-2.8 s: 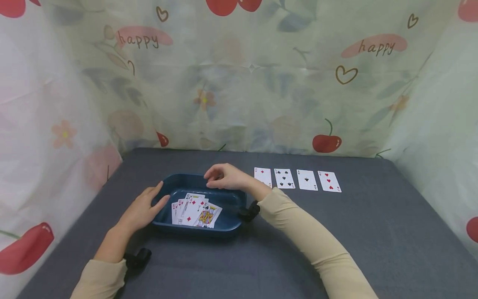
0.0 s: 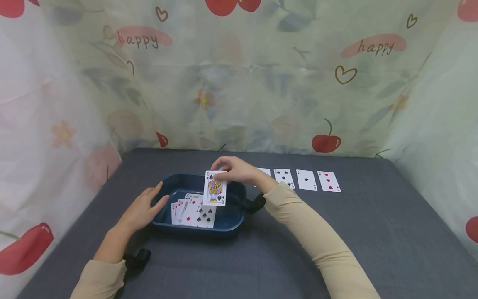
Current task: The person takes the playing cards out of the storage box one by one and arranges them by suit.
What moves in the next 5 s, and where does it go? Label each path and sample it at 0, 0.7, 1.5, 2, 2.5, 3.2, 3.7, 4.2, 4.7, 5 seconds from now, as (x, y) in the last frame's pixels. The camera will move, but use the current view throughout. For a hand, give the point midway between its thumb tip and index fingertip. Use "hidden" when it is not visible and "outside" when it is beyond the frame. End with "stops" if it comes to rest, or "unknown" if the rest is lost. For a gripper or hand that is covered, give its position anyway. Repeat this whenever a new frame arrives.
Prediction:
king of spades card: (215, 189) (251, 179) (284, 185) (291, 199) (289, 203) stops
right hand: (215, 174) (250, 165) (281, 171) (286, 185) (286, 189) (281, 181) (243, 175) (209, 178) (197, 197) (198, 204)

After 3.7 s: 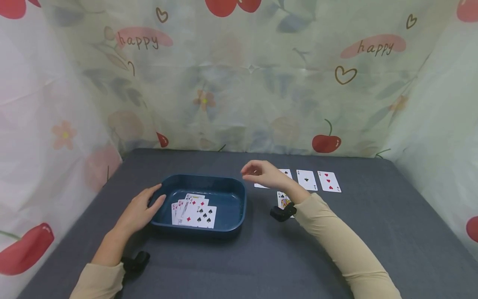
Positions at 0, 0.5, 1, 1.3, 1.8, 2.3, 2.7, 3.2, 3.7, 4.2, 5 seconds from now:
seven of spades card: (205, 217) (205, 217) (205, 217) (205, 216) (206, 216) (204, 213) (206, 202) (230, 190) (259, 187) (282, 198) (292, 226)
right hand: (243, 175) (209, 178) (197, 197) (199, 204) (200, 209) (198, 203) (202, 186) (228, 173) (256, 170) (276, 180) (285, 206)

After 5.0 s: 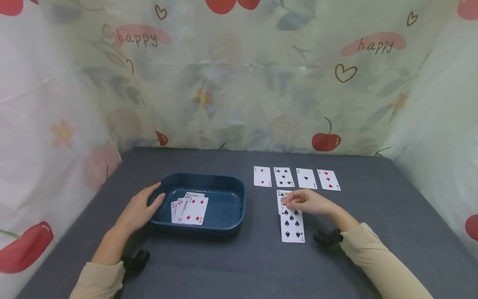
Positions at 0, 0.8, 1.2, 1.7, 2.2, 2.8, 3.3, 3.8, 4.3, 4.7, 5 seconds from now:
seven of spades card: (292, 224) (294, 233) (290, 239) stops
four of diamonds card: (195, 210) (195, 210) (195, 210) (195, 210) (195, 210) (195, 210) (194, 211) (193, 212) (194, 211) (197, 206) (208, 193)
right hand: (284, 204) (285, 214) (285, 211) (264, 195) (222, 181) (195, 188) (196, 198) (197, 204) (196, 199) (198, 187) (210, 176)

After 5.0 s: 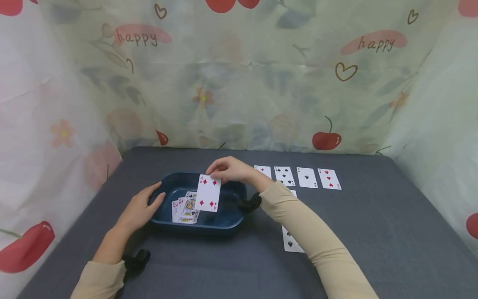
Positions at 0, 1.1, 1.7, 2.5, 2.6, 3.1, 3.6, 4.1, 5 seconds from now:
four of diamonds card: (208, 193) (263, 182) (266, 199) stops
right hand: (211, 175) (267, 166) (266, 181) (264, 178) (263, 177) (232, 171) (195, 182) (189, 190) (193, 201)

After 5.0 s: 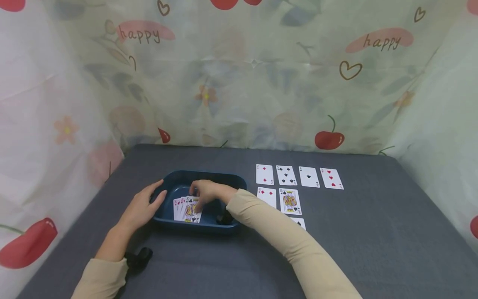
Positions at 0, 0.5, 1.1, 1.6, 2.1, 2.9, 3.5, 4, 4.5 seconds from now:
king of clubs card: (192, 210) (190, 209) (191, 199) (207, 190) (228, 183) (263, 178) (280, 180) (296, 185) (315, 194)
right hand: (195, 200) (192, 198) (193, 184) (208, 174) (229, 167) (266, 163) (283, 166) (298, 170) (313, 179)

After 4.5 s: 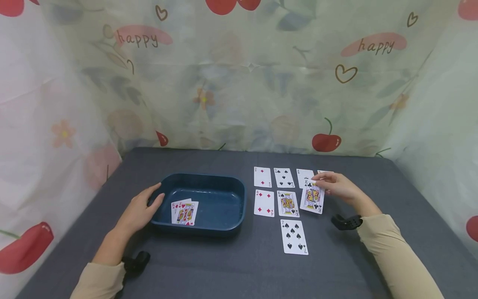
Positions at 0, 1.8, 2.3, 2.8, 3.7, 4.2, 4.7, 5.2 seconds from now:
right hand: (311, 181) (309, 185) (281, 176) (243, 175) (196, 177) (189, 189) (187, 199) (188, 204)

